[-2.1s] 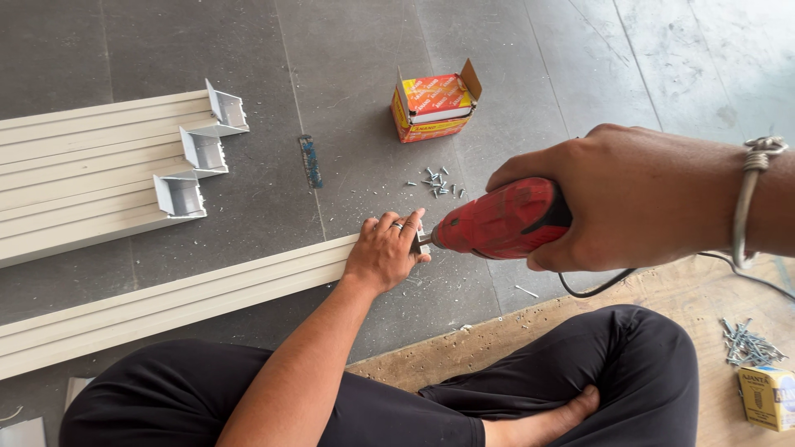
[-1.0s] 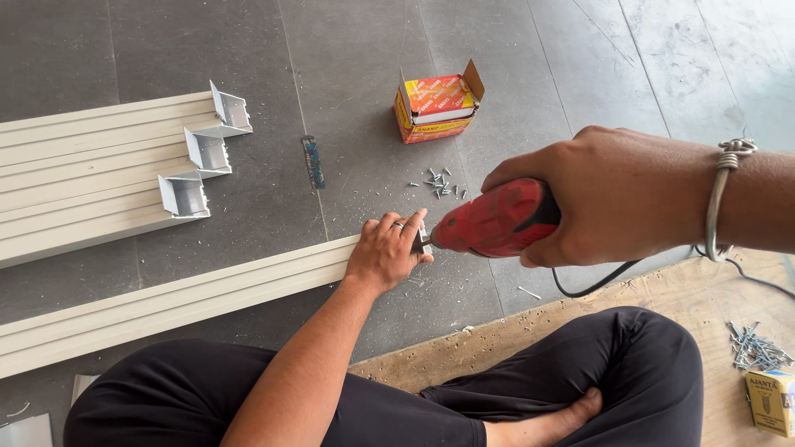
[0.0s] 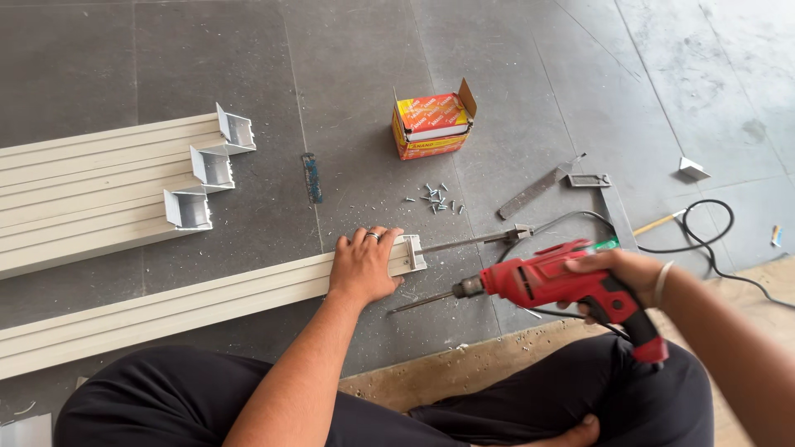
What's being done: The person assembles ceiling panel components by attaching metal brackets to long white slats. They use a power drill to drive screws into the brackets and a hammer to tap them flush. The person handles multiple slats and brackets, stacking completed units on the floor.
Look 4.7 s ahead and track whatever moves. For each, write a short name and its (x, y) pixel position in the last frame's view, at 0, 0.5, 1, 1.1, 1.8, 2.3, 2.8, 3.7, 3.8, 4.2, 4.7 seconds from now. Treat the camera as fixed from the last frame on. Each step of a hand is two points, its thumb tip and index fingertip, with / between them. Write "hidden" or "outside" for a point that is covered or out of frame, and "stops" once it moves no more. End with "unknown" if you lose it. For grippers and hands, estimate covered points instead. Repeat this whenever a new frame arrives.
red power drill: (559, 278) (536, 286) stops
claw hammer: (478, 241) (478, 241) (590, 214) (554, 242) (438, 300) (435, 311) (453, 297) (516, 225) (527, 205) (528, 172) (528, 172)
long white slat: (205, 302) (210, 300) (192, 304) (195, 301) (184, 305) (186, 308) (193, 305) (200, 302) (204, 302) (210, 302) (190, 303)
left hand: (398, 285)/(396, 230) (397, 285)/(395, 234) (392, 280)/(388, 232) (391, 279)/(387, 230) (394, 279)/(387, 230) (397, 280)/(392, 232) (396, 282)/(390, 233) (395, 282)/(389, 233) (395, 281)/(389, 233) (395, 286)/(391, 230) (429, 289)/(417, 261)
right hand: (567, 264)/(560, 281) (481, 254)/(479, 258) (567, 212)/(559, 212) (548, 222)/(537, 226) (429, 283)/(427, 299) (432, 288)/(427, 304) (447, 274)/(443, 289) (502, 203)/(507, 216) (510, 185)/(514, 197) (472, 199)/(476, 194) (448, 237)/(447, 234)

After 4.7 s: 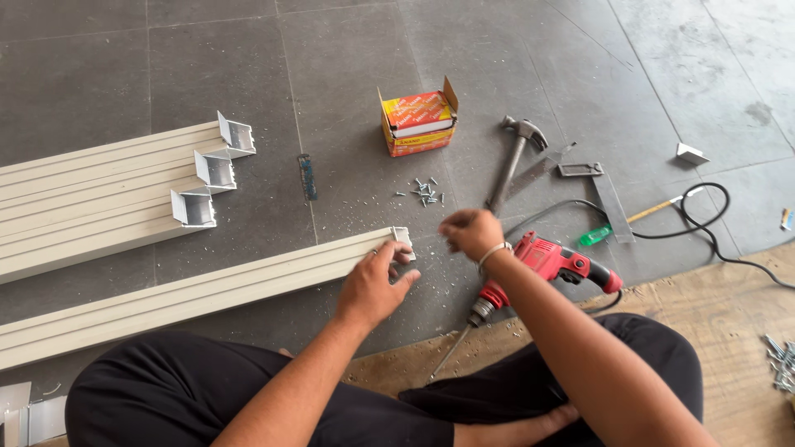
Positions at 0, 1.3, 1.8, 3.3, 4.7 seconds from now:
red power drill: (543, 262) (533, 257) (532, 257) (561, 193) (400, 174)
long white slat: (205, 296) (205, 296) (205, 296) (205, 296) (220, 304)
small screw: (441, 232) (397, 284) (395, 285) (315, 165) hidden
left hand: (419, 276)/(407, 250) (394, 309)/(394, 302) (391, 292)/(389, 285) (346, 204)/(343, 175) (388, 280)/(410, 227)
right hand: (442, 230)/(441, 227) (563, 217)/(577, 244) (563, 218)/(575, 244) (582, 207)/(572, 156) (473, 215)/(478, 157)

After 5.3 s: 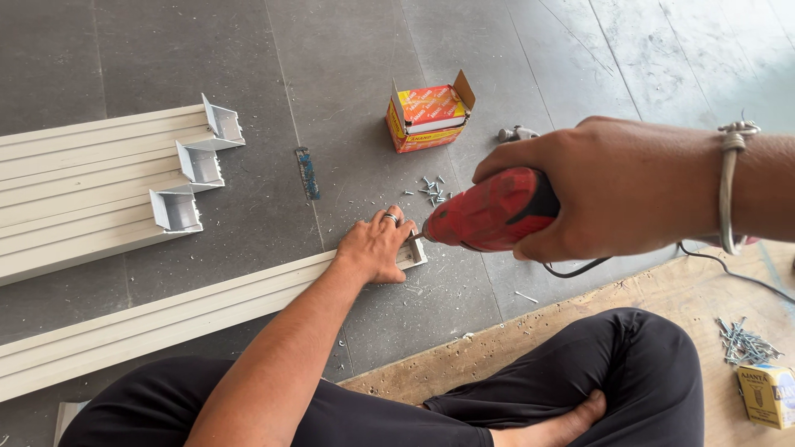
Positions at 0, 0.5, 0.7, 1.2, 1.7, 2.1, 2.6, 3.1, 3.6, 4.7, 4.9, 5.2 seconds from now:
red power drill: (497, 211) (485, 213) (482, 215) (491, 206) (490, 208) (490, 206) (484, 211) (482, 219) (601, 239) (535, 262) stops
claw hammer: (515, 134) (515, 134) (515, 134) (515, 134) (515, 134) (515, 134) (515, 134) (515, 134) (515, 134) (523, 166) (541, 155) (506, 229)
long white slat: (205, 313) (212, 310) (211, 310) (211, 310) (213, 311) (213, 311) (211, 312) (206, 311) (193, 308) (173, 307) (171, 298) (162, 296)
left hand: (392, 278)/(408, 224) (392, 279)/(411, 226) (392, 279)/(410, 225) (392, 279)/(410, 228) (392, 279)/(408, 230) (391, 277)/(408, 230) (390, 277)/(407, 231) (391, 275)/(408, 224) (386, 274)/(383, 215) (379, 268)/(360, 223) (375, 256)/(358, 219) (370, 252)/(354, 219)
right hand: (518, 263)/(486, 188) (520, 263)/(481, 194) (523, 264)/(477, 198) (517, 256)/(483, 181) (520, 255)/(483, 187) (518, 256)/(475, 190) (526, 250)/(474, 194) (528, 254)/(473, 202) (610, 237)/(584, 227) (520, 186)/(538, 183) (538, 172)/(545, 174) (504, 233)/(497, 232)

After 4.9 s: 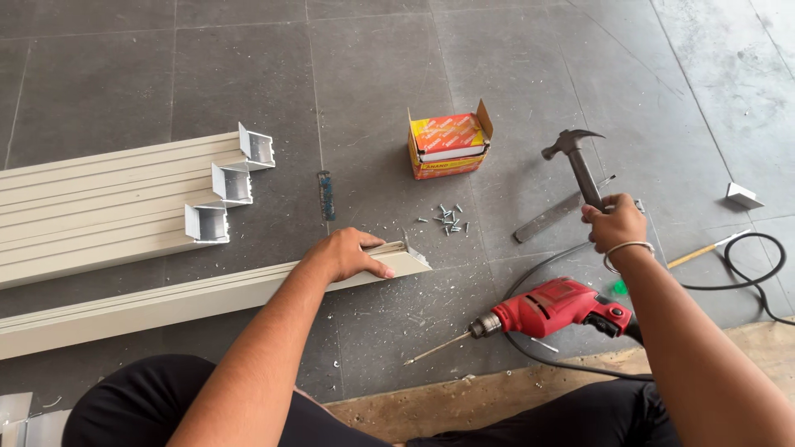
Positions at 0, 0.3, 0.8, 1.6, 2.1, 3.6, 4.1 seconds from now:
claw hammer: (588, 186) (541, 267) (464, 299) (417, 276) (409, 267) (479, 315) (490, 301)
long white slat: (211, 299) (208, 297) (198, 296) (203, 311) (203, 309) (208, 305) (197, 307)
left hand: (389, 281)/(381, 242) (386, 277)/(378, 241) (386, 272)/(380, 240) (393, 299)/(374, 254) (397, 298)/(372, 251) (379, 285)/(373, 257) (383, 288)/(376, 257)
right hand: (582, 206)/(592, 208) (533, 270)/(526, 268) (450, 303)/(449, 304) (467, 278)/(474, 263) (459, 258)/(450, 245) (465, 315)/(470, 325) (476, 295)/(483, 303)

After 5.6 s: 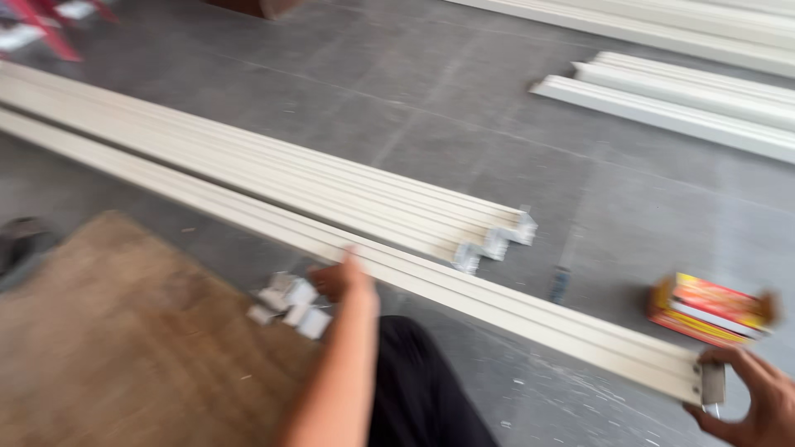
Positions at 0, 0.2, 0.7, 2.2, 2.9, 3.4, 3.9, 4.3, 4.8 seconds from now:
long white slat: (348, 251) (425, 275) (507, 242) hidden outside outside (593, 296) (498, 306) (554, 313)
left hand: (359, 241)/(324, 263) (313, 229)/(319, 237) (360, 205)/(381, 209) unknown
right hand: (694, 400)/(706, 353) outside outside outside unknown

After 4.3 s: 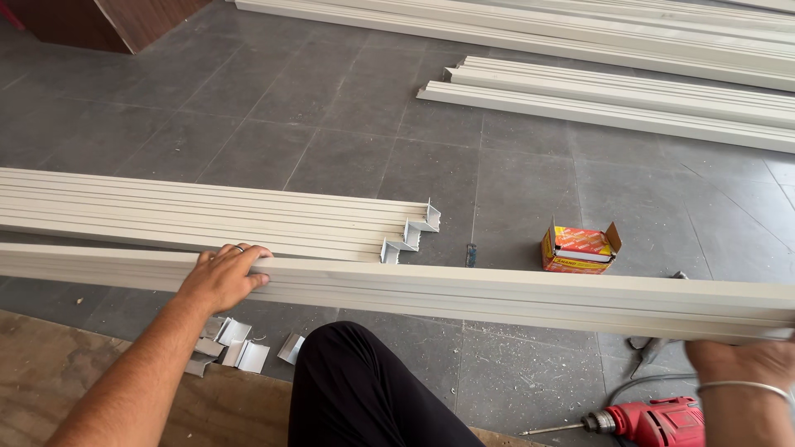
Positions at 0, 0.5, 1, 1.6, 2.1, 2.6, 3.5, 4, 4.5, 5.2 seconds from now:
long white slat: (422, 291) (467, 284) (450, 302) (387, 316) (360, 332) (286, 305) stops
metal angle bracket: hidden hidden hidden hidden hidden hidden (233, 338) (246, 324) (532, 353) (546, 370)
left hand: (266, 277)/(264, 256) (382, 304)/(393, 247) (386, 315)/(397, 273) (374, 321)/(389, 290) (365, 330)/(375, 302) (316, 296)/(308, 281) (225, 351)/(227, 344) (244, 318)/(236, 319) (515, 333)/(517, 340) (536, 373)/(533, 354)
right hand: outside/(756, 283) (619, 293)/(598, 277) (536, 309)/(525, 307) (503, 320)/(489, 325) (585, 347)/(573, 345) (543, 346)/(547, 347) (560, 353)/(562, 351) (564, 350)/(563, 348) (537, 361)/(536, 343) (548, 378)/(546, 362)

